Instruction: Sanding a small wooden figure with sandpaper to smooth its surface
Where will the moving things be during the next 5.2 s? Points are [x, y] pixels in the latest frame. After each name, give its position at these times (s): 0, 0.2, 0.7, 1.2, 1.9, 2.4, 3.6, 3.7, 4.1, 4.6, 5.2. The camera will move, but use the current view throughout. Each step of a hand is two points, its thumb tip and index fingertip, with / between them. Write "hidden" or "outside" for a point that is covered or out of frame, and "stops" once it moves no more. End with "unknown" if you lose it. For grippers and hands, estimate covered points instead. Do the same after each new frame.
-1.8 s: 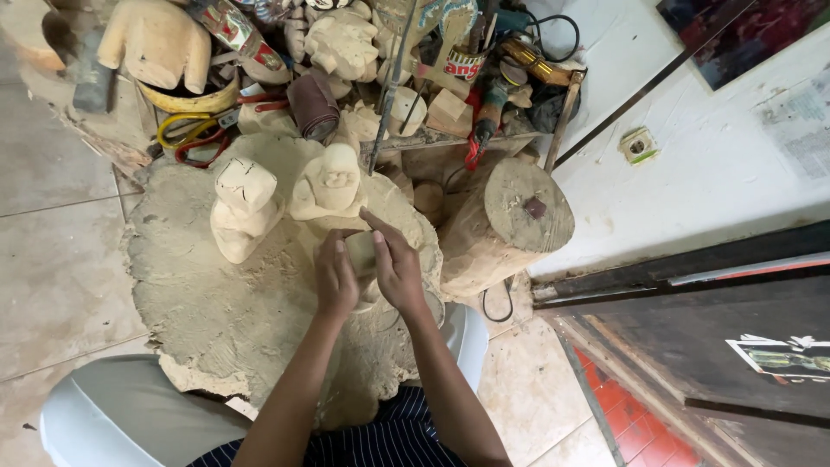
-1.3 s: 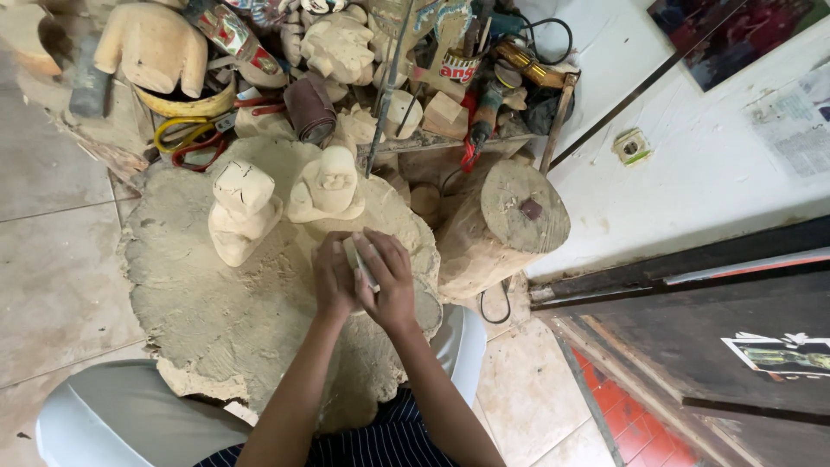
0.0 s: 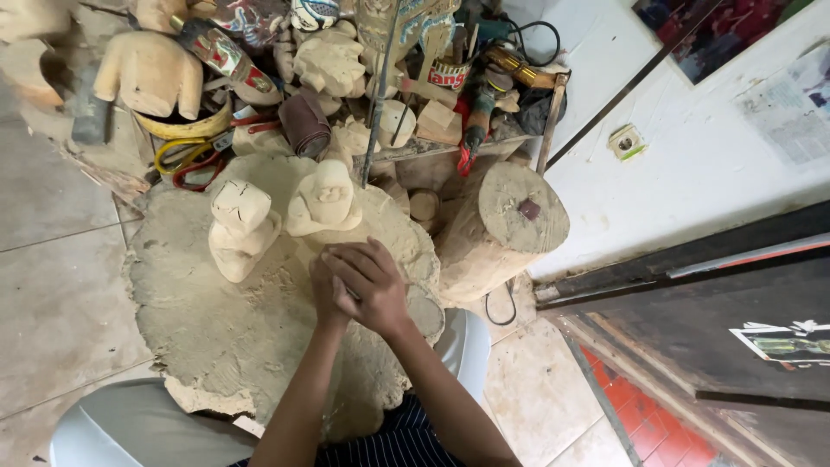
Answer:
small carved wooden figure: [350, 291] [355, 270] [352, 268] [358, 303] [350, 288] [353, 269] [359, 264] stops
small piece of sandpaper: hidden hidden hidden hidden hidden [368, 264] [374, 249] [372, 246] [364, 234] stops
left hand: [351, 261]/[352, 260] [332, 258]/[355, 256] [329, 255]/[353, 251] [349, 259]/[352, 250] [327, 254]/[352, 262] stops
right hand: [331, 275]/[324, 258] [366, 257]/[357, 236] [362, 246]/[349, 233] [341, 249]/[336, 240] [339, 274]/[329, 256] [367, 266]/[355, 242] [380, 233]/[356, 230] [390, 245]/[367, 233] [376, 231]/[351, 224] stops

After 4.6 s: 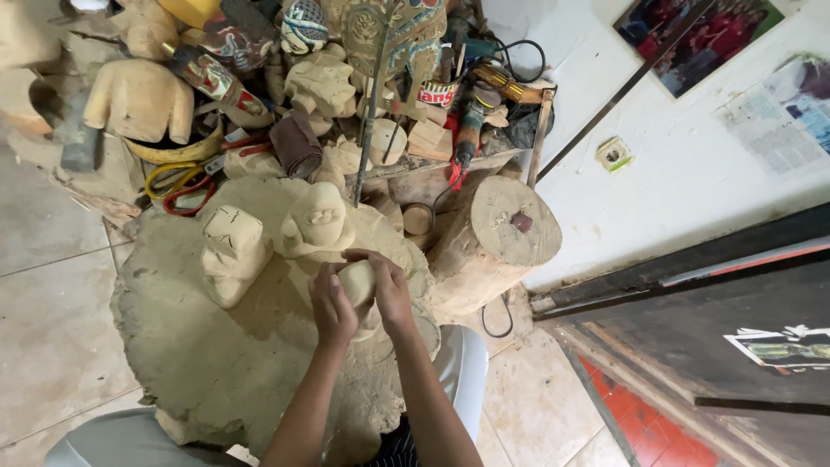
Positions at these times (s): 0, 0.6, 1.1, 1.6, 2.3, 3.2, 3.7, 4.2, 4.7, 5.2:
small carved wooden figure: [358, 287] [360, 287] [357, 286] [366, 297] [366, 305] [320, 340] [280, 369] [278, 362] [243, 354] [238, 308]
carved wooden figure with cracked head: [233, 254] [233, 254] [233, 254] [233, 254] [233, 254] [233, 254] [230, 254] [279, 270] [348, 254] [344, 297]
small piece of sandpaper: [359, 257] [358, 258] [372, 276] [387, 295] [388, 319] [370, 254] [257, 237] [338, 270] [417, 274] [390, 290]
left hand: [331, 278]/[352, 274] [328, 277]/[349, 275] [327, 281]/[349, 275] [332, 277]/[358, 272] [385, 290]/[373, 262] [342, 348]/[318, 305] [303, 379]/[270, 340] [280, 396]/[256, 353] [227, 391]/[214, 341] [219, 321]/[224, 270]
right hand: [372, 254]/[345, 250] [369, 251]/[345, 250] [390, 276]/[367, 258] [402, 302]/[389, 280] [412, 301]/[397, 292] [350, 248]/[347, 238] [218, 253]/[251, 235] [301, 282]/[315, 236] [384, 268]/[393, 249] [358, 307]/[371, 262]

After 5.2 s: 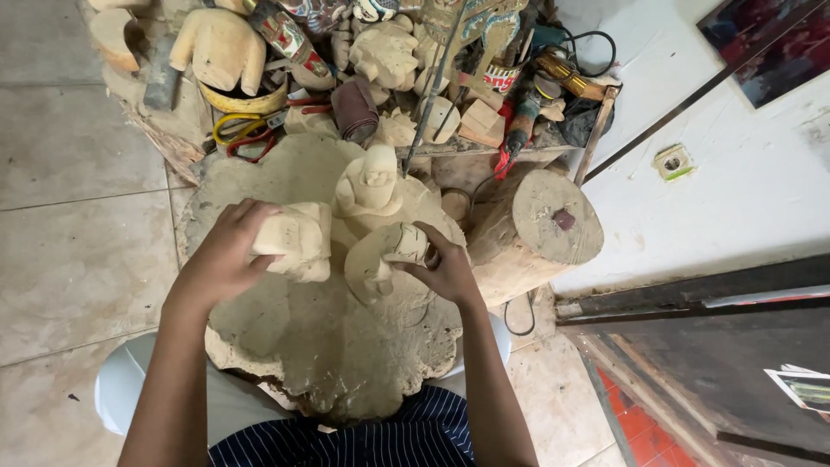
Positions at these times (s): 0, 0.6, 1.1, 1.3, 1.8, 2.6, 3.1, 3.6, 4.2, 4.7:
small carved wooden figure: [296, 241] [288, 226] [307, 221] stops
carved wooden figure with cracked head: [384, 258] [381, 258] [383, 260] [388, 258] [393, 265] [384, 299] [384, 291] stops
small piece of sandpaper: [431, 257] [425, 250] [427, 247] [427, 247] [460, 279] [443, 263] [384, 288] [384, 289] [414, 277] [396, 284]
left hand: [271, 256]/[283, 210] [266, 216]/[306, 177] [338, 256]/[340, 186] [400, 279]/[400, 202] [411, 257]/[412, 238] [372, 327]/[353, 279] [377, 331]/[358, 290] [372, 334]/[360, 292] [379, 329]/[359, 296] [379, 329]/[360, 293]
right hand: [398, 268]/[415, 227] [398, 270]/[401, 226] [402, 272]/[391, 227] [401, 271]/[388, 220] [443, 259]/[449, 239] [432, 257]/[427, 244] [367, 306]/[363, 284] [365, 315]/[358, 283] [405, 288]/[399, 263] [389, 301]/[381, 289]

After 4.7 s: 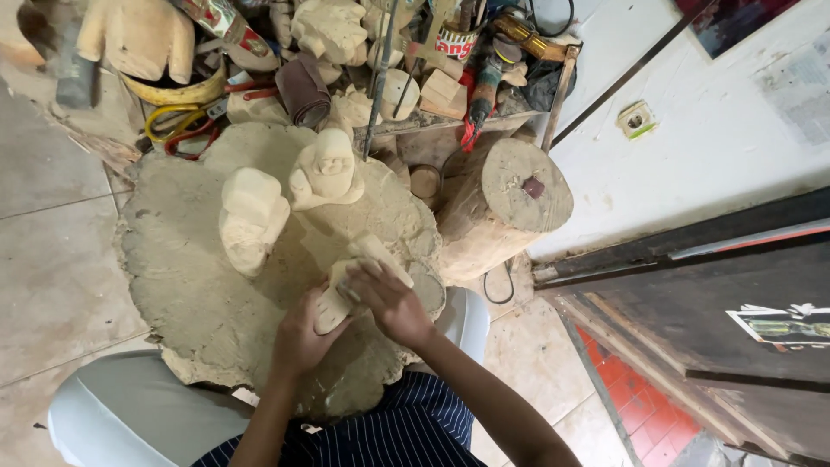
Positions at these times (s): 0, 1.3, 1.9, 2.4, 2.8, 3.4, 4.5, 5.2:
carved wooden figure with cracked head: [354, 280] [356, 284] [361, 284] [355, 285] [362, 278] [362, 284] [355, 257] [363, 252]
small piece of sandpaper: [364, 272] [370, 278] [393, 283] [405, 274] [359, 281] [403, 247] [366, 259] [365, 261]
left hand: [352, 320]/[328, 285] [358, 320]/[335, 289] [356, 321]/[333, 288] [354, 320]/[326, 286] [349, 325]/[331, 285] [355, 320]/[331, 289] [350, 283]/[321, 231] [384, 301]/[334, 221]
right hand: [359, 290]/[349, 280] [366, 293]/[358, 282] [395, 295]/[376, 279] [402, 284]/[383, 270] [350, 298]/[335, 288] [408, 262]/[394, 255] [373, 280]/[360, 267] [367, 282]/[348, 258]

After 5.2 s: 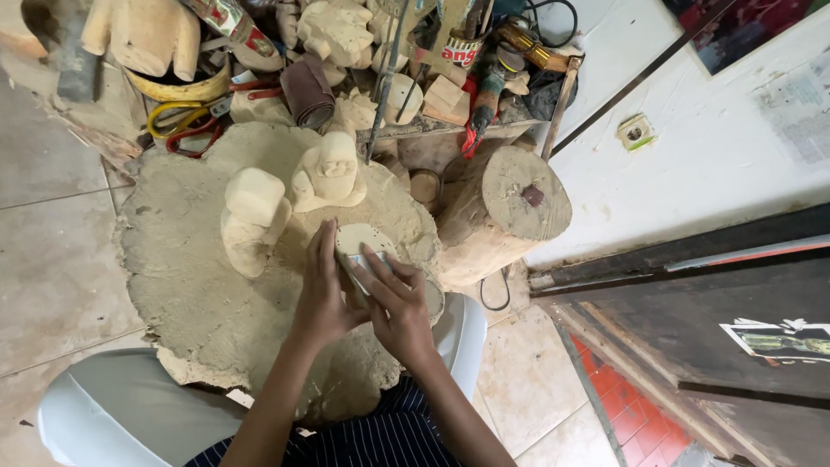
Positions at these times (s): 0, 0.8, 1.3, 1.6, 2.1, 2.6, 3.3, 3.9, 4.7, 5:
small piece of sandpaper: [366, 266] [369, 247] [371, 246] [368, 276] [371, 241] [366, 250] [364, 272] [361, 285] [379, 239] [375, 280]
left hand: [383, 306]/[334, 225] [377, 306]/[344, 226] [377, 306]/[343, 224] [371, 291]/[320, 209] [374, 302]/[342, 216] [374, 304]/[339, 219] [378, 301]/[336, 216] [368, 289]/[315, 207] [373, 295]/[331, 208] [376, 279]/[318, 207]
right hand: [367, 287]/[349, 263] [374, 260]/[349, 241] [382, 262]/[355, 242] [384, 292]/[354, 276] [383, 255]/[357, 236] [380, 262]/[351, 248] [377, 282]/[349, 269] [372, 299]/[342, 289] [388, 254]/[367, 234] [402, 310]/[361, 289]

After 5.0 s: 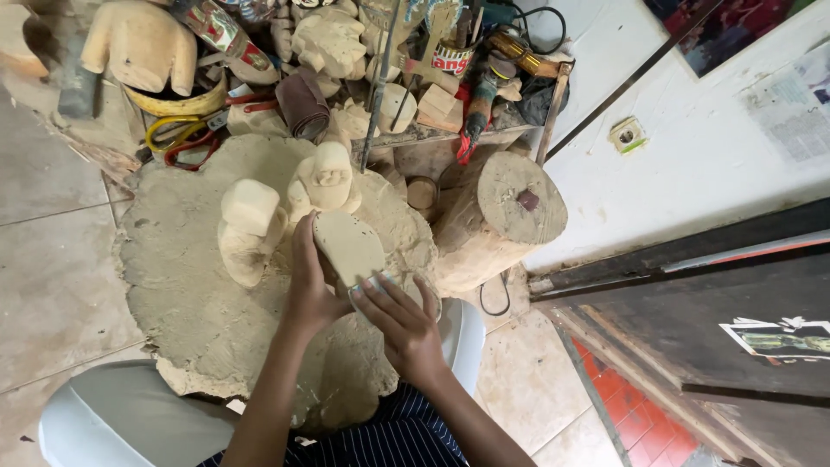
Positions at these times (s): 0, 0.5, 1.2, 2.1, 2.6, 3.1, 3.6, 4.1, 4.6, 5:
carved wooden figure with cracked head: [349, 254] [354, 262] [359, 269] [358, 267] [361, 262] [356, 251] [359, 266] [366, 265] [360, 250] [363, 269]
small piece of sandpaper: [370, 287] [367, 239] [351, 239] [354, 240] [365, 258] [371, 285] [354, 237] [368, 255] [374, 281] [360, 243]
left hand: [372, 286]/[313, 216] [367, 306]/[325, 218] [375, 302]/[336, 218] [369, 305]/[335, 218] [379, 306]/[343, 224] [377, 299]/[322, 209] [376, 303]/[337, 221] [385, 305]/[349, 225] [384, 294]/[330, 215] [377, 303]/[346, 221]
right hand: [397, 315]/[356, 295] [372, 252]/[352, 235] [360, 250]/[337, 237] [361, 253]/[340, 237] [372, 273]/[348, 258] [382, 300]/[355, 283] [360, 247]/[344, 231] [374, 269]/[353, 252] [385, 294]/[359, 280] [366, 255]/[347, 238]

